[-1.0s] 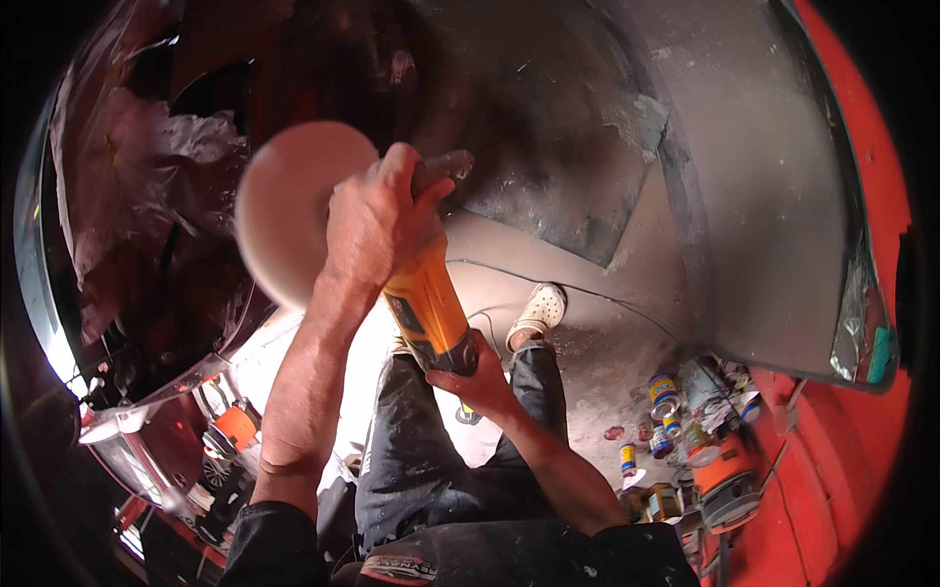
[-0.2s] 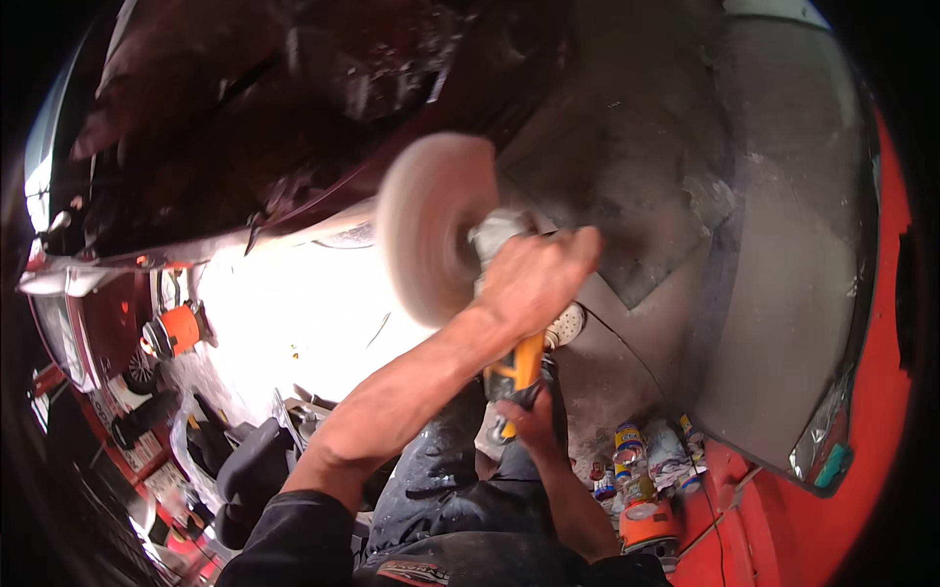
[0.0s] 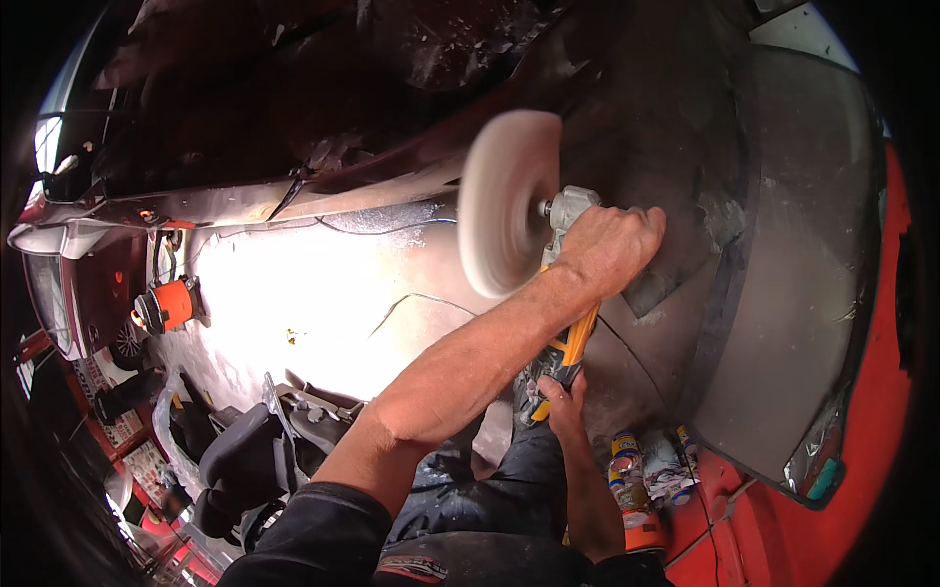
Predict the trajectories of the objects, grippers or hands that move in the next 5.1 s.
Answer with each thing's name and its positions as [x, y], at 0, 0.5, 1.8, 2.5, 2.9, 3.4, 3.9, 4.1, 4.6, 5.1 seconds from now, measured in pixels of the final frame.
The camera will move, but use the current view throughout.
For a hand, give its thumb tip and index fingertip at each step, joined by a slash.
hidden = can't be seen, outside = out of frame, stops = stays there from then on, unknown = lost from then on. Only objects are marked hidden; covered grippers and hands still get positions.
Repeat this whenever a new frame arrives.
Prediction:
yellow rotary polisher with round pad: [566, 279] [441, 327] [553, 283] [570, 214] [579, 198] [548, 201] [544, 206] [544, 206] [550, 205] [583, 204]
left hand: [650, 248]/[635, 236] [479, 289]/[450, 282] [523, 263]/[512, 249] [547, 194]/[536, 186] [570, 175]/[559, 168] [539, 179]/[529, 168] [537, 182]/[531, 173] [540, 180]/[535, 172] [541, 181]/[538, 175] [579, 183]/[576, 173]
right hand: [537, 384]/[551, 357] [448, 416]/[477, 376] [625, 357]/[628, 300] [632, 265]/[628, 226] [638, 245]/[629, 212] [606, 245]/[600, 211] [594, 255]/[587, 224] [592, 255]/[586, 225] [596, 255]/[592, 224] [624, 262]/[626, 224]

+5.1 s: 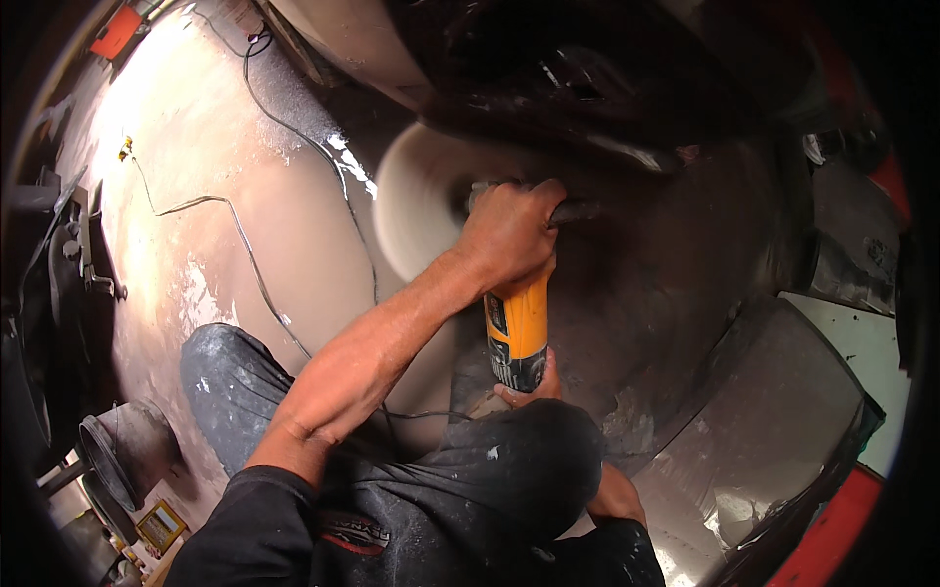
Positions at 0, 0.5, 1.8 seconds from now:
yellow rotary polisher with round pad: [513, 269] [579, 294] [633, 324]
left hand: [544, 224]/[552, 208] [634, 264]/[647, 245] [720, 333]/[759, 306]
right hand: [496, 388]/[535, 344] [528, 415]/[566, 372] [552, 432]/[599, 385]

